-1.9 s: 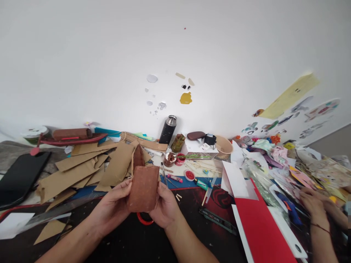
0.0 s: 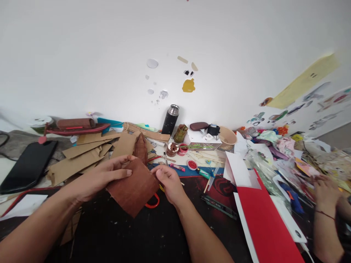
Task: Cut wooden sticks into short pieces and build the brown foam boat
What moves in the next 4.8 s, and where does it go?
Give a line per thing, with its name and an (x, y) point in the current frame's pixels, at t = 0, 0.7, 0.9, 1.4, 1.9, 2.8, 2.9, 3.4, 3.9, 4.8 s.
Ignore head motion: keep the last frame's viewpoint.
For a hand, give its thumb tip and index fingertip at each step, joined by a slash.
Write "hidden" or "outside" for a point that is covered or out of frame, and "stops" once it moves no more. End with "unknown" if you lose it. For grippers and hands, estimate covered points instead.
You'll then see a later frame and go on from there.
brown foam sheet (boat canopy): (133, 187) (132, 185) (127, 187) (140, 172) (133, 173) (157, 160) (162, 156) (159, 163) (172, 161) (150, 168)
brown foam and cardboard boat hull: (141, 149) (141, 149) (141, 149) (141, 149) (141, 149) (141, 149) (141, 149) (138, 162) (144, 168) (130, 168)
left hand: (134, 170)/(139, 161) (131, 156)/(140, 156) (126, 147)/(136, 152) (133, 196)/(139, 148) (124, 186)/(131, 149) (125, 159)/(129, 145) (126, 159)/(134, 152) (132, 165)/(137, 166) (141, 175)/(147, 173) (131, 170)/(135, 155)
right hand: (156, 169)/(150, 174) (148, 174)/(149, 181) (143, 179)/(146, 187) (155, 166)/(154, 174) (160, 166)/(157, 161) (155, 170)/(158, 154) (162, 165)/(161, 153) (163, 172)/(160, 160) (172, 169)/(171, 159) (149, 181)/(152, 160)

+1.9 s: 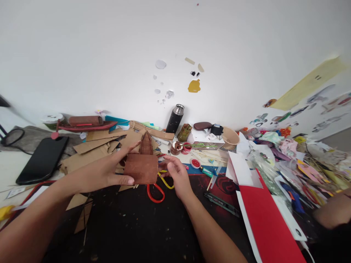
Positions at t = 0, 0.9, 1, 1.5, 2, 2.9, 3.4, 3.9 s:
brown foam sheet (boat canopy): (141, 169) (164, 157) (169, 154) (165, 160) (178, 158) (157, 165) (155, 165) (154, 164)
brown foam and cardboard boat hull: (146, 145) (146, 145) (146, 145) (147, 158) (153, 164) (139, 163) stops
left hand: (133, 180)/(139, 145) (134, 155)/(137, 142) (134, 156)/(141, 149) (139, 162)/(144, 163) (148, 171)/(153, 170) (138, 166)/(141, 152) (140, 168)/(144, 150) (140, 169)/(145, 151)
right hand: (167, 163)/(163, 158) (163, 166)/(164, 152) (169, 161)/(168, 151) (170, 169)/(166, 158) (178, 166)/(177, 157) (156, 177)/(158, 157) (153, 175)/(155, 158) (153, 173)/(156, 157)

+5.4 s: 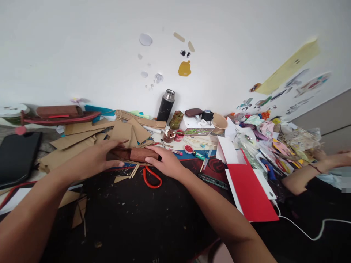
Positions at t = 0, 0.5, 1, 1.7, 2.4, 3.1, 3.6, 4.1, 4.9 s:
brown foam and cardboard boat hull: (127, 156) (129, 157) (141, 163) (142, 163) (142, 164) (135, 165) (136, 168) (128, 162) (127, 163)
left hand: (125, 161)/(126, 144) (126, 160)/(128, 152) (127, 162)/(128, 154) (129, 162)/(129, 156) (128, 164)/(129, 155) (113, 143)/(113, 141) (123, 169)/(130, 155) (123, 164)/(129, 153) unknown
right hand: (146, 158)/(144, 147) (146, 159)/(145, 150) (159, 149)/(157, 139) (160, 155)/(154, 151) (160, 154)/(154, 152) (161, 154)/(153, 151) (163, 149)/(158, 146) (149, 160)/(148, 153) (149, 161)/(148, 151)

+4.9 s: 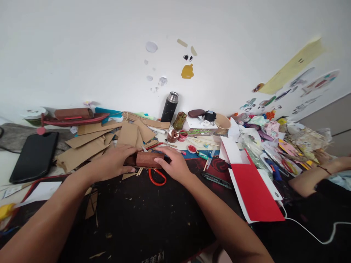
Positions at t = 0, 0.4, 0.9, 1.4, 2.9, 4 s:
brown foam and cardboard boat hull: (134, 161) (142, 167) (146, 167) (147, 167) (150, 168) (160, 166)
right hand: (154, 159)/(153, 150) (155, 162)/(152, 153) (158, 156)/(156, 154) (158, 156)/(156, 153) (155, 164)/(155, 152) (158, 173)/(159, 156)

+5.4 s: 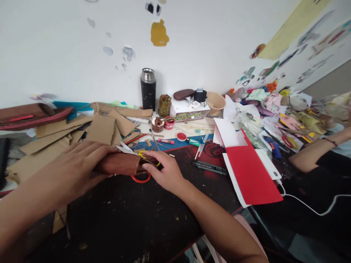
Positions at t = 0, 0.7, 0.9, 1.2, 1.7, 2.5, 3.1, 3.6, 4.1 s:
brown foam sheet (boat canopy): (119, 164) (143, 150) (139, 143) (130, 142) (98, 134) (115, 144) (117, 145) (115, 149) (109, 156)
brown foam and cardboard boat hull: (141, 165) (129, 152) (124, 144) (115, 143) (94, 156) (107, 164) (109, 165) (106, 166) (105, 173)
left hand: (111, 170)/(116, 156) (109, 149)/(96, 116) (115, 148)/(124, 130) (115, 144)/(121, 132) (93, 135)/(107, 131) (112, 141)/(127, 143) (114, 143)/(129, 141) (113, 144)/(124, 145) (119, 145)/(132, 146)
right hand: (143, 165)/(140, 155) (148, 158)/(146, 151) (140, 153)/(139, 148) (131, 152)/(130, 147) (130, 146)/(129, 142) (110, 159)/(123, 127) (115, 159)/(126, 129) (128, 145)/(131, 134) (146, 128)/(140, 128)

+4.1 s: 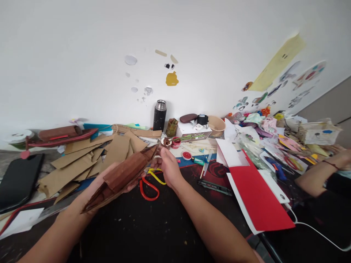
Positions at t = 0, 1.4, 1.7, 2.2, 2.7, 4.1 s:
brown foam sheet (boat canopy): (126, 172) (141, 155) (138, 158) (138, 158) (136, 157) (134, 151)
brown foam and cardboard boat hull: (122, 187) (142, 163) (140, 166) (140, 166) (139, 166) (136, 161)
left hand: (134, 162)/(144, 163) (121, 150)/(127, 149) (121, 151)/(127, 151) (123, 152)/(130, 153) (122, 152)/(126, 154) (101, 149)/(120, 142)
right hand: (161, 148)/(153, 147) (166, 151)/(163, 151) (164, 153)/(162, 152) (163, 153)/(162, 152) (168, 151)/(159, 151) (173, 148)/(163, 152)

